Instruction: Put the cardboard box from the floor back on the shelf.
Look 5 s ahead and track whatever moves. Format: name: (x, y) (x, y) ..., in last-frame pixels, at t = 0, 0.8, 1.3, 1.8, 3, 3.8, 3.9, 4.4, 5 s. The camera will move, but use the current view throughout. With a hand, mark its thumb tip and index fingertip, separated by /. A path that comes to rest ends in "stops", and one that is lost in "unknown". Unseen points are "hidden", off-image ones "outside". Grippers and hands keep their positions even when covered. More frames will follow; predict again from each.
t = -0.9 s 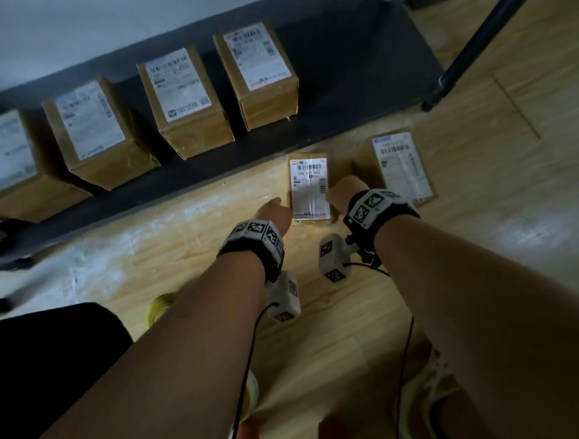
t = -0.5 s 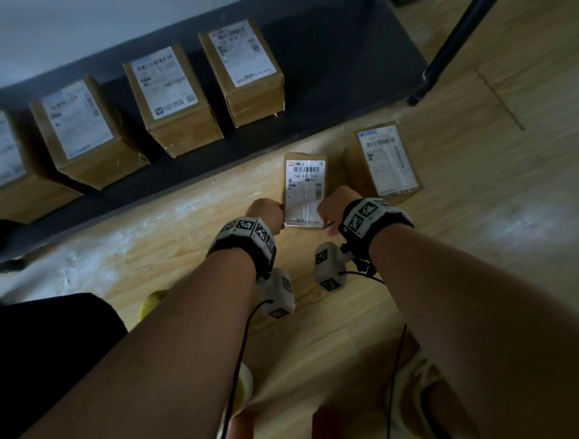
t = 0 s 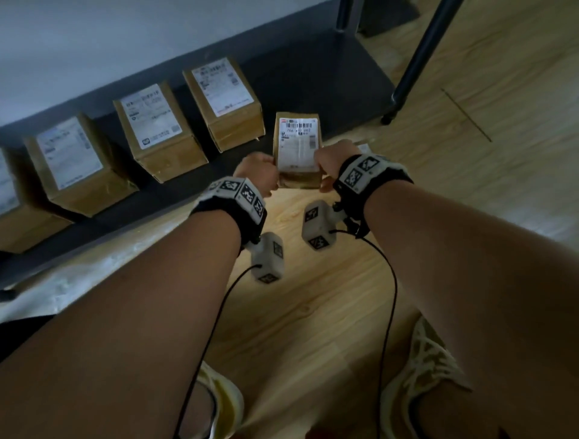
small flat cardboard box: (298, 148) (288, 94) stops
tall cardboard box with blue-marked label: (364, 149) (364, 149) (364, 149) (388, 176) (351, 48) (329, 76) (329, 76) (329, 76) hidden
left hand: (275, 171)/(286, 169) (277, 150)/(275, 127) (323, 191)/(321, 165) (363, 213)/(360, 205) (327, 98)/(319, 82) (206, 213)/(197, 182) (194, 225)/(186, 195) (63, 305)/(51, 266) outside
right hand: (314, 154)/(320, 154) (324, 105)/(323, 96) (372, 170)/(378, 169) (389, 193)/(389, 196) (370, 76)/(385, 52) (263, 181)/(263, 164) (251, 191)/(249, 173) (140, 233)/(134, 208) outside

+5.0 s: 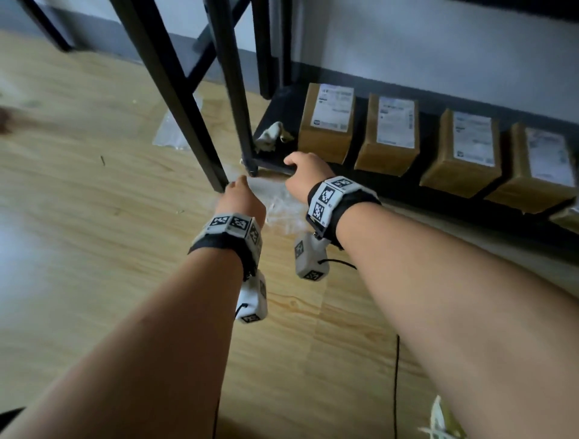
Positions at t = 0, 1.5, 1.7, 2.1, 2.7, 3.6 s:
crumpled whitish rag: (272, 137) (270, 170) (272, 171) outside hidden hidden
left hand: (243, 203)/(241, 175) (222, 201)/(226, 182) (218, 201)/(223, 180) outside unknown
right hand: (294, 177)/(286, 157) (262, 169)/(275, 165) (258, 165)/(274, 161) outside unknown

